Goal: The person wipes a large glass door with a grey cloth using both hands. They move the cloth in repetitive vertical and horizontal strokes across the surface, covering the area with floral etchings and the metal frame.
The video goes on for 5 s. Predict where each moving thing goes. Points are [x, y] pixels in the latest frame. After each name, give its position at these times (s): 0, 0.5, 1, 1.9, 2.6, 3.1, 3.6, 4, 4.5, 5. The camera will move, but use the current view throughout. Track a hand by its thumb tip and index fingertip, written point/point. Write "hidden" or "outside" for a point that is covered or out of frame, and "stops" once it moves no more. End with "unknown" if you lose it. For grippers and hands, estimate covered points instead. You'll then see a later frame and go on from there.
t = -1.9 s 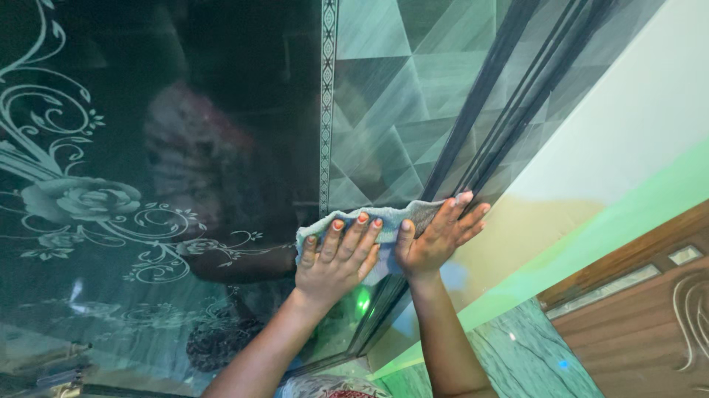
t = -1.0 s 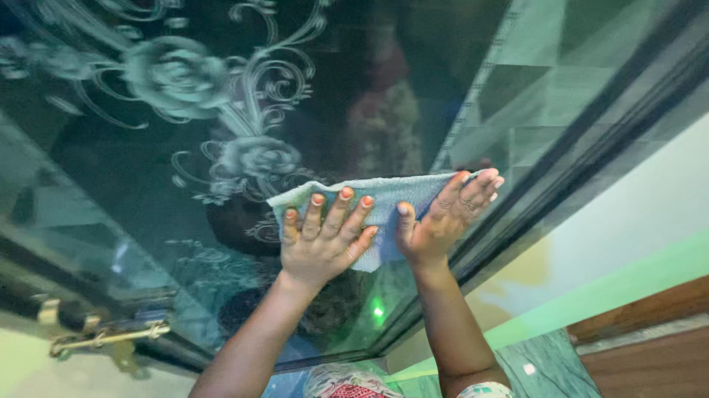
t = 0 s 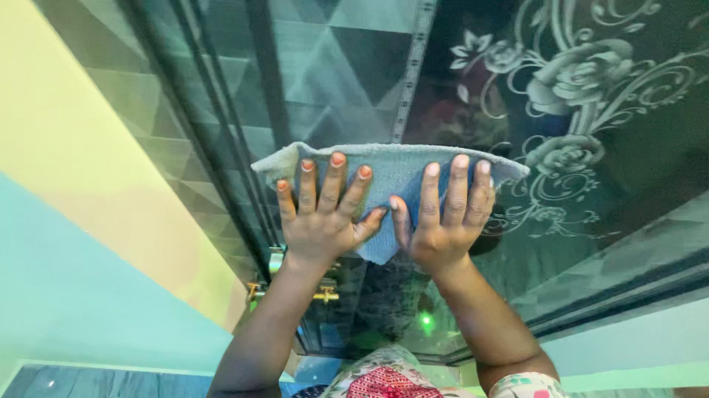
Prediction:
grey-blue cleaning cloth: [388, 186] [376, 189] [385, 205] [456, 214] [479, 201] [488, 182] [485, 178] [490, 177] [488, 174] [485, 171]
left hand: [383, 206]/[366, 166] [364, 207]/[348, 172] [374, 223]/[359, 191] [440, 233]/[445, 206] [463, 219]/[474, 191] [467, 204]/[475, 174] [466, 203]/[473, 172] [468, 201]/[477, 170] [466, 197]/[476, 166] [465, 196]/[473, 164]
right hand: [396, 198]/[435, 164] [360, 208]/[418, 175] [391, 218]/[428, 185] [454, 223]/[503, 198] [479, 205]/[528, 174] [476, 188]/[535, 153] [474, 183]/[539, 144] [479, 182]/[545, 144] [479, 175]/[544, 141] [475, 175]/[542, 135]

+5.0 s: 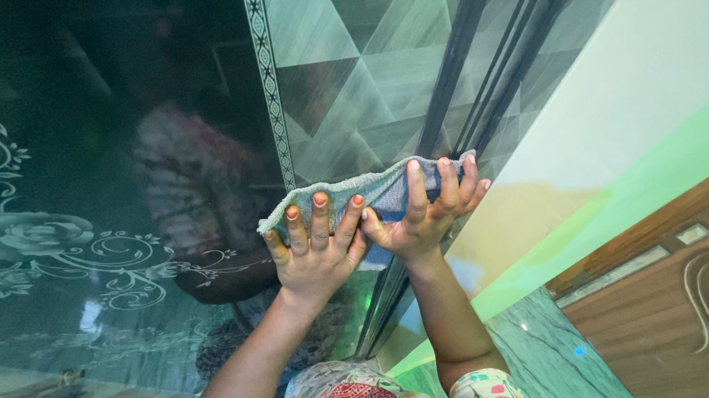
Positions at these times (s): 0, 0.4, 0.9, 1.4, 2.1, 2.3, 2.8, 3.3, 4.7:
grey-blue cleaning cloth: [373, 202] [372, 201] [375, 200] [376, 202] [340, 228] [311, 226] [238, 200] [201, 208] [210, 206]
left hand: [365, 226]/[360, 199] [365, 224]/[358, 197] [367, 224]/[361, 195] [368, 229]/[363, 198] [337, 249]/[321, 222] [312, 246]/[286, 216] [247, 220]/[198, 188] [194, 225]/[143, 195] [205, 201]/[126, 167]
right hand: [364, 209]/[415, 162] [363, 208]/[415, 161] [367, 207]/[431, 159] [373, 206]/[444, 165] [341, 233]/[403, 192] [321, 237]/[370, 212] [255, 213]/[273, 177] [210, 217]/[227, 182] [231, 214]/[249, 180]

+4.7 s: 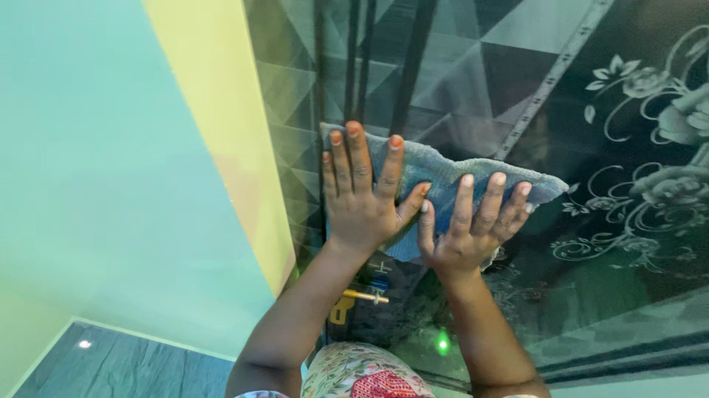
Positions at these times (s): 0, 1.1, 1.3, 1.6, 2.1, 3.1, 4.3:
grey-blue cleaning cloth: [428, 190] [486, 215] [507, 204] [532, 200] [545, 200] [535, 194] [482, 206]
left hand: [425, 184]/[394, 137] [481, 235]/[479, 191] [502, 229]/[501, 185] [518, 226]/[526, 179] [531, 220]/[536, 177] [524, 220]/[529, 178] [472, 221]/[474, 179]
right hand: [430, 202]/[469, 178] [484, 222]/[541, 196] [504, 215]/[564, 186] [528, 210]/[594, 180] [576, 200]/[631, 177] [555, 190]/[649, 165] [488, 212]/[560, 189]

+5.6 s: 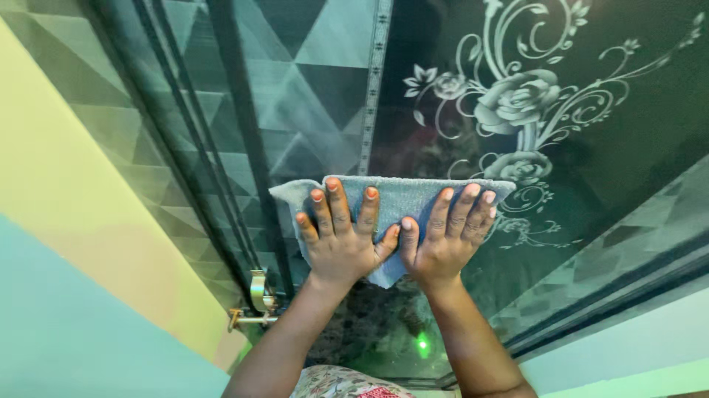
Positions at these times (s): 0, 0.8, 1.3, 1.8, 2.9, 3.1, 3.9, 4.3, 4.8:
grey-blue cleaning cloth: [391, 213] [417, 227] [421, 228] [423, 222] [395, 225] [387, 224] [384, 228] [391, 225] [413, 227]
left hand: [397, 224]/[369, 188] [414, 239]/[401, 209] [420, 237]/[410, 208] [418, 234]/[412, 204] [394, 233]/[381, 199] [389, 233]/[373, 200] [386, 239]/[366, 205] [391, 238]/[377, 204] [405, 237]/[402, 209]
right hand: [408, 218]/[450, 188] [426, 234]/[474, 205] [429, 227]/[480, 200] [436, 218]/[483, 195] [400, 227]/[451, 199] [395, 226]/[444, 196] [391, 231]/[438, 200] [399, 232]/[448, 203] [419, 233]/[469, 205]

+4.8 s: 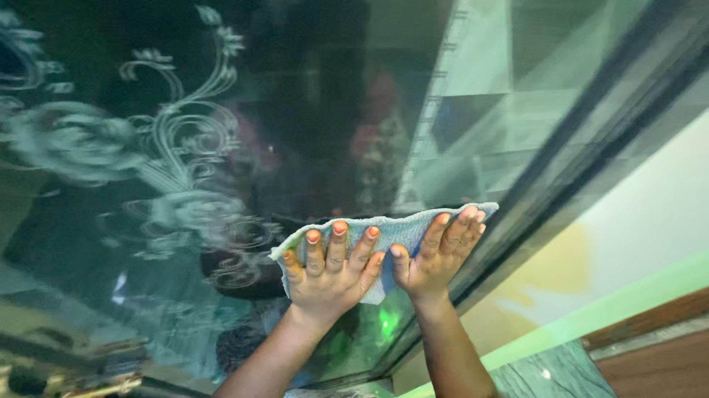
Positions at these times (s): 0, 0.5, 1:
grey-blue cleaning cloth: [388, 243] [382, 235] [370, 230]
left hand: [380, 253]/[374, 230] [378, 242]/[367, 216] [367, 240]/[356, 211]
right hand: [395, 246]/[447, 216] [393, 240]/[446, 209] [379, 235]/[398, 208]

